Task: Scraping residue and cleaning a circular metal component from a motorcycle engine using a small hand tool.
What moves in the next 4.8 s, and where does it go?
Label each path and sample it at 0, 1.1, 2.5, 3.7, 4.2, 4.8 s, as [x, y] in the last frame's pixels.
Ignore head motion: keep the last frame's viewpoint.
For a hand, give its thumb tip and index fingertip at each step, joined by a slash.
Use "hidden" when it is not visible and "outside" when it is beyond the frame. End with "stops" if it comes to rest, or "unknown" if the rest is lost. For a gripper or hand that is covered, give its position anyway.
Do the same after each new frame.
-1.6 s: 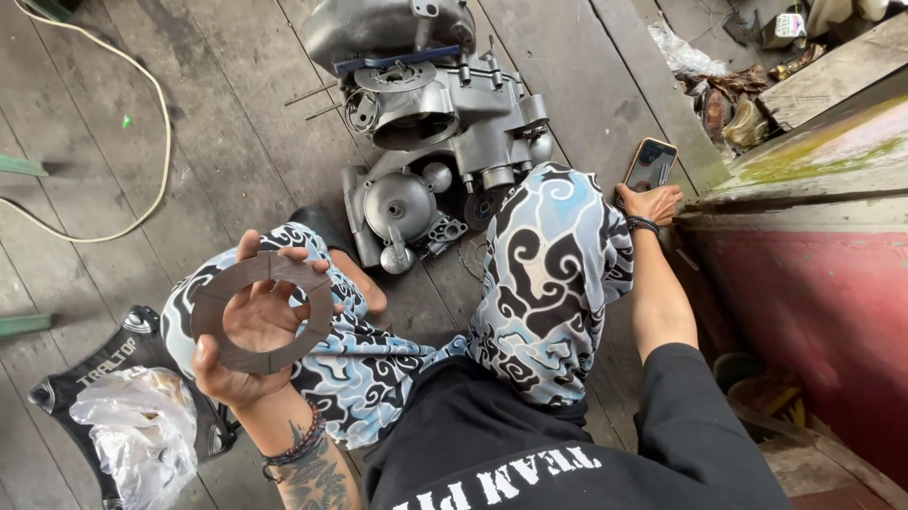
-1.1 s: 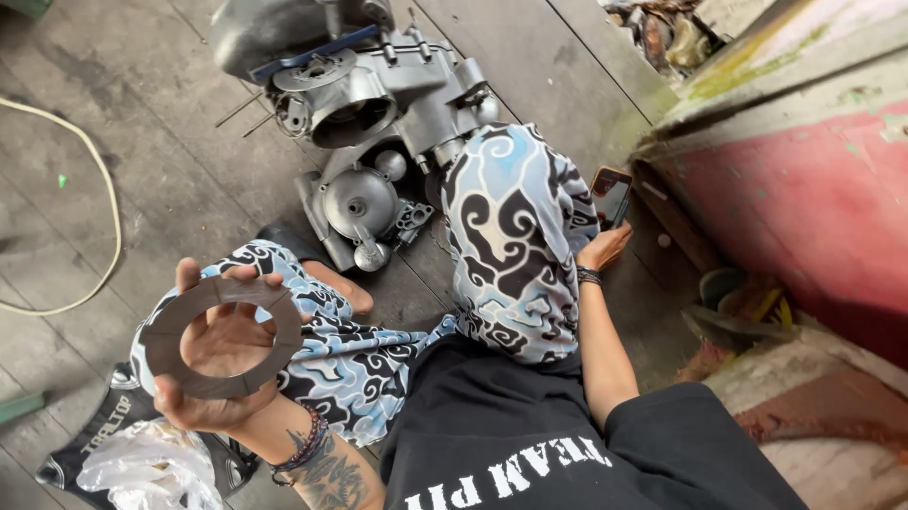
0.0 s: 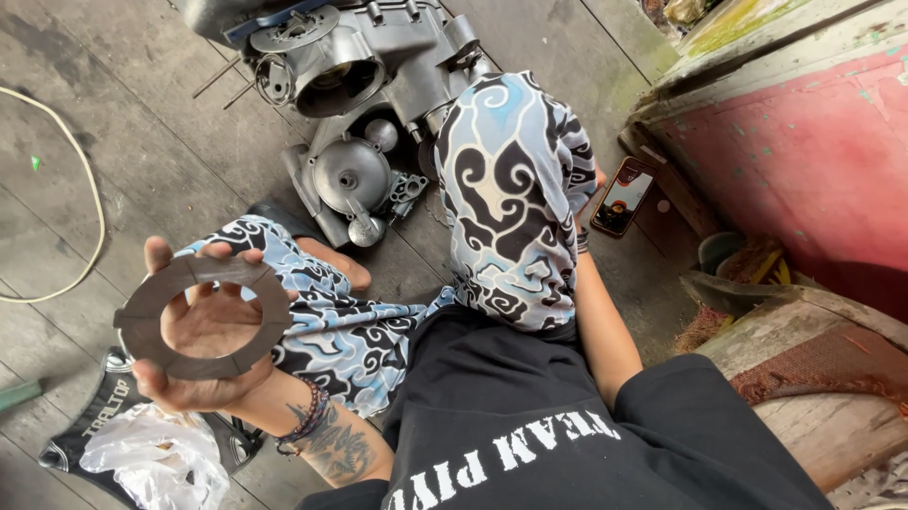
brown ring-shaped clutch plate: [203, 317] [184, 452] [181, 491] [247, 453] [244, 463] [260, 451]
blue-handled screwdriver: hidden [318, 396] [330, 432] [341, 431] [342, 437] [362, 431]
left hand: [147, 363]/[157, 240] outside/[129, 335] outside/[117, 404] [284, 508]/[200, 360] outside/[212, 378] outside/[316, 400]
right hand: [586, 155]/[589, 138] [268, 383]/[217, 379] [241, 393]/[220, 405] [251, 404]/[251, 417] [259, 416]/[251, 420] [276, 415]/[278, 414]

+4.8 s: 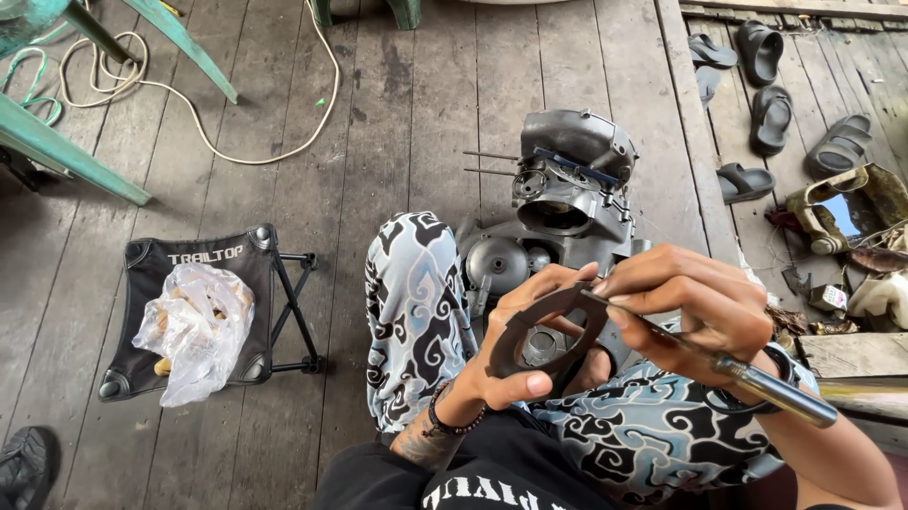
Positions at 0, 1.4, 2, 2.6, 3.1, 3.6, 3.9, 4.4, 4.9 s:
blue-handled screwdriver: [709, 357] [715, 364] [704, 379] [703, 378] [698, 377] [701, 368] [699, 372] [706, 369] [720, 372]
left hand: [545, 386]/[594, 338] [519, 375]/[607, 283] [539, 390]/[601, 298] [542, 386]/[599, 290] [543, 384]/[596, 283] [540, 388]/[596, 297] [540, 384]/[596, 291] [542, 384]/[599, 288] [537, 384]/[612, 296]
right hand: [607, 320]/[628, 317] [618, 327]/[634, 319] [604, 340]/[634, 342] [601, 336]/[620, 336] [599, 327]/[626, 335] [607, 321]/[625, 320] [601, 321]/[624, 325] [603, 322]/[626, 318] [607, 339]/[635, 341]

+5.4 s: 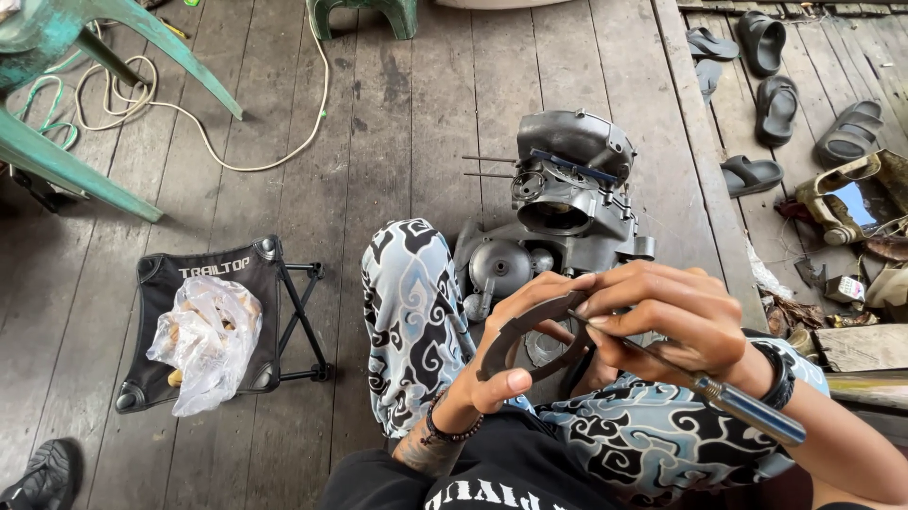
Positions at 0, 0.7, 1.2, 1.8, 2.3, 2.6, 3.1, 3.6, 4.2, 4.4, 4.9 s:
blue-handled screwdriver: [687, 377] [699, 364] [702, 366] [704, 361] [701, 367] [700, 369] [692, 375] [684, 376] [687, 375] stops
right hand: [584, 336]/[608, 333] [603, 311]/[623, 315] [602, 316]/[620, 318] [603, 309]/[621, 311] [605, 299]/[620, 313] [604, 298]/[619, 313] [586, 303]/[599, 322] [581, 304]/[595, 326] [581, 306]/[594, 322] [582, 309]/[597, 323] [586, 324]/[603, 319]

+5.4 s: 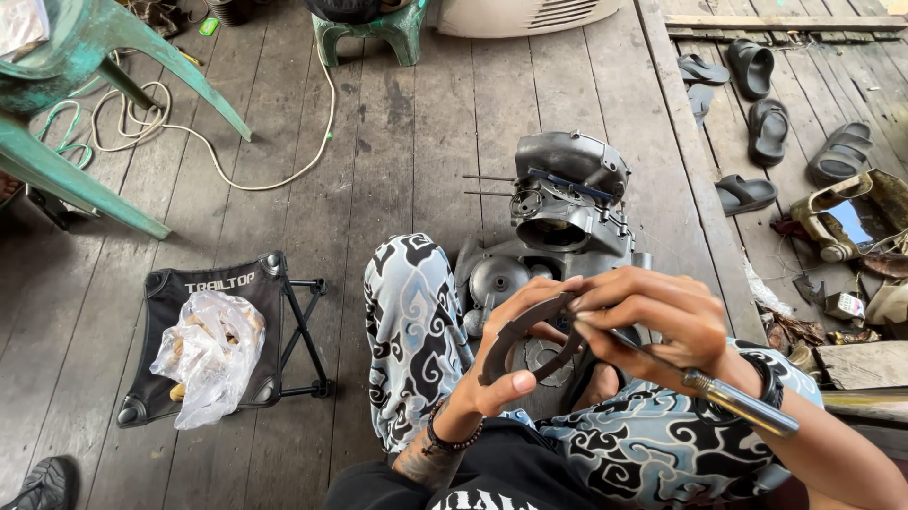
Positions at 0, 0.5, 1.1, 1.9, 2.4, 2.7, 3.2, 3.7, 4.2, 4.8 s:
brown ring-shaped clutch plate: [531, 339] [533, 343] [505, 325] [502, 320] [511, 315] [518, 323] [521, 327] stops
blue-handled screwdriver: [681, 373] [687, 378] [637, 365] [657, 352] [658, 346] [665, 348] [663, 352] [659, 351] [659, 353] [662, 364]
left hand: [533, 382]/[576, 289] [528, 386]/[584, 292] [507, 369]/[503, 244] [525, 399]/[471, 251] [482, 407]/[478, 243] [480, 405]/[489, 264] [477, 416]/[490, 276] [507, 404]/[498, 260] [502, 404]/[496, 257] [515, 416]/[494, 267]
right hand: [581, 333]/[590, 327] [585, 352]/[596, 346] [577, 336]/[575, 297] [603, 326]/[571, 307] [607, 312]/[578, 302] [612, 312]/[583, 301] [608, 315]/[583, 308] [597, 315]/[578, 305] [596, 314]/[578, 307] [596, 324]/[583, 319]

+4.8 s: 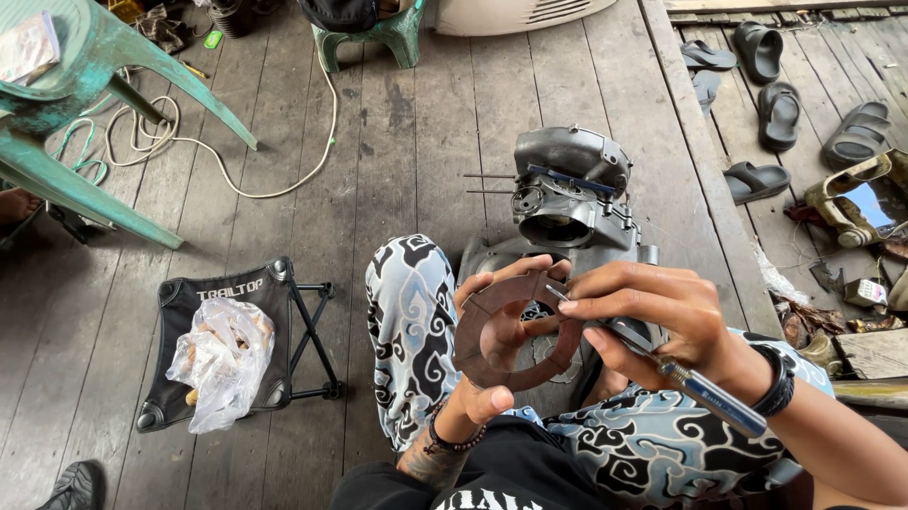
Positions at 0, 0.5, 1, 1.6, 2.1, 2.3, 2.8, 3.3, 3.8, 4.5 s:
blue-handled screwdriver: [657, 360] [654, 348] [671, 344] [668, 338] [670, 342] [675, 340] [674, 351] [679, 346] [686, 364] [663, 342]
left hand: [510, 415]/[487, 266] [528, 396]/[495, 276] [556, 390]/[509, 272] [557, 392]/[509, 278] [562, 386]/[516, 287] [558, 391]/[518, 283] [559, 389]/[521, 295] [559, 385]/[526, 301] [540, 387]/[512, 281] [529, 375]/[516, 268]
right hand: [589, 321]/[577, 316] [589, 320]/[571, 304] [591, 316]/[576, 302] [586, 316]/[574, 301] [584, 330]/[574, 314] [591, 327]/[579, 311] [584, 341]/[574, 328] [591, 349]/[577, 338] [613, 356]/[583, 326] [587, 325]/[587, 314]

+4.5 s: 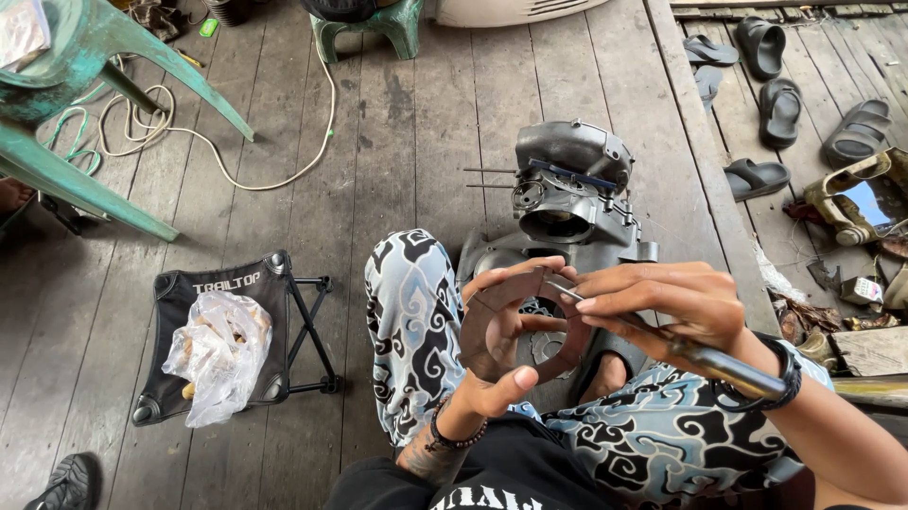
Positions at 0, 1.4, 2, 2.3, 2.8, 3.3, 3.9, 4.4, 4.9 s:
brown ring-shaped clutch plate: [526, 327] [537, 339] stops
blue-handled screwdriver: [667, 340] [698, 347] [696, 352] [694, 350] [706, 339] [696, 341] [712, 337] [693, 348] [708, 338]
left hand: [532, 373]/[518, 265] [547, 390]/[526, 281] [545, 387]/[529, 283] [545, 386]/[532, 280] [554, 389]/[534, 285] [549, 386]/[529, 284] [555, 393]/[534, 290] [548, 391]/[527, 286] [555, 388]/[533, 287]
right hand: [589, 323]/[590, 312] [598, 327]/[624, 325] [594, 328]/[635, 334] [594, 323]/[635, 335] [604, 312]/[645, 328] [593, 315]/[637, 328] [605, 304]/[647, 320] [594, 325]/[634, 335] [603, 304]/[646, 322]

